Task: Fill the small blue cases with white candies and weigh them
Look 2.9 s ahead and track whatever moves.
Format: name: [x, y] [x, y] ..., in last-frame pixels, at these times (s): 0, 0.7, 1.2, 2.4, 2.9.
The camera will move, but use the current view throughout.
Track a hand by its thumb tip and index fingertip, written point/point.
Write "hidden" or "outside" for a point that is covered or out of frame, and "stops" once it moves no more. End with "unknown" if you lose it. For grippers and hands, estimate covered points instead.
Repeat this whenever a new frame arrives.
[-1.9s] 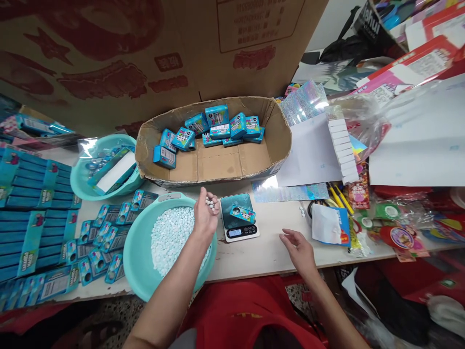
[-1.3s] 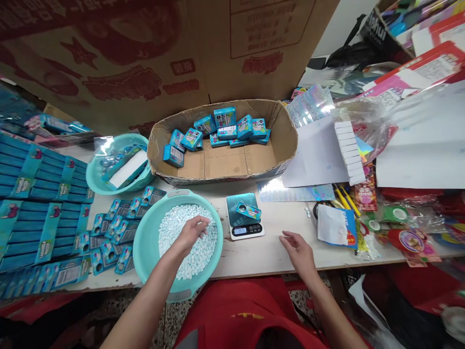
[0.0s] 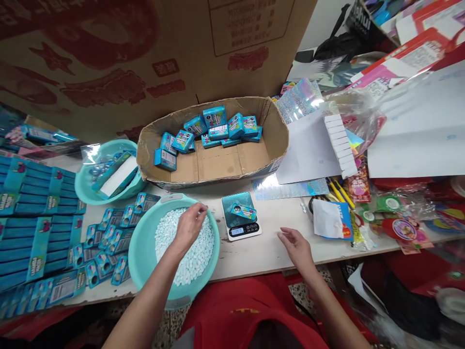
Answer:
left hand: [205, 212]/[206, 213] [191, 244]/[192, 243] [200, 238]/[198, 239] [212, 225]/[208, 227] [213, 213]/[217, 211]
right hand: [279, 233]/[280, 230] [271, 238]/[273, 234] [274, 238]/[275, 234] [278, 242]/[278, 237] [282, 242]/[283, 238]

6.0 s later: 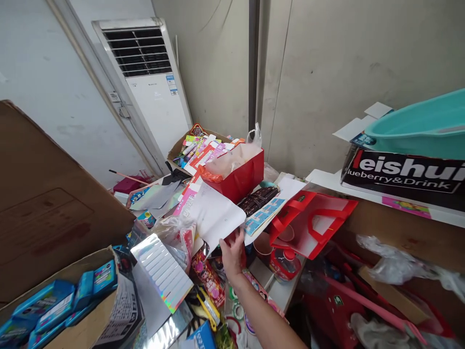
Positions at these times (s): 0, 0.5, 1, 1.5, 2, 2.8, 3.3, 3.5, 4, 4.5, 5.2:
large white paper sheet: [217, 215] [213, 213] [205, 211] [198, 212] [198, 213] [211, 215] [218, 222] stops
black smartphone: hidden hidden hidden [214, 235] [212, 239] [247, 282] outside outside outside outside outside
right hand: [222, 240]/[237, 226] [214, 239]/[215, 236] [210, 244]/[213, 230] [222, 245]/[225, 239] [215, 241]/[215, 243] [261, 315]/[256, 293] outside outside unknown

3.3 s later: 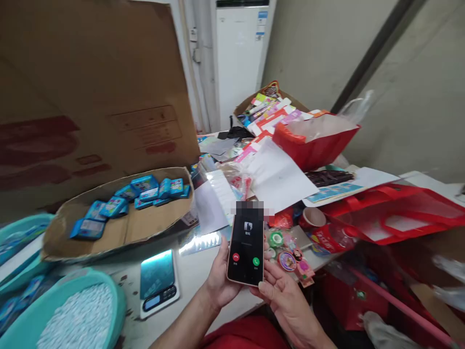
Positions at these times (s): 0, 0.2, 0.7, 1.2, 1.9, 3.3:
black smartphone: [247, 244] [196, 257] [141, 288] [146, 288] [149, 288] [145, 291]
left hand: [228, 235]/[263, 245] [181, 250]/[212, 248] [124, 284]/[162, 273] [129, 285]/[166, 273] [130, 287]/[166, 273] [126, 290]/[163, 273]
right hand: [258, 282]/[251, 257] [225, 291]/[225, 272] outside/[157, 338] outside/[165, 333] outside/[170, 327] outside/[166, 327]

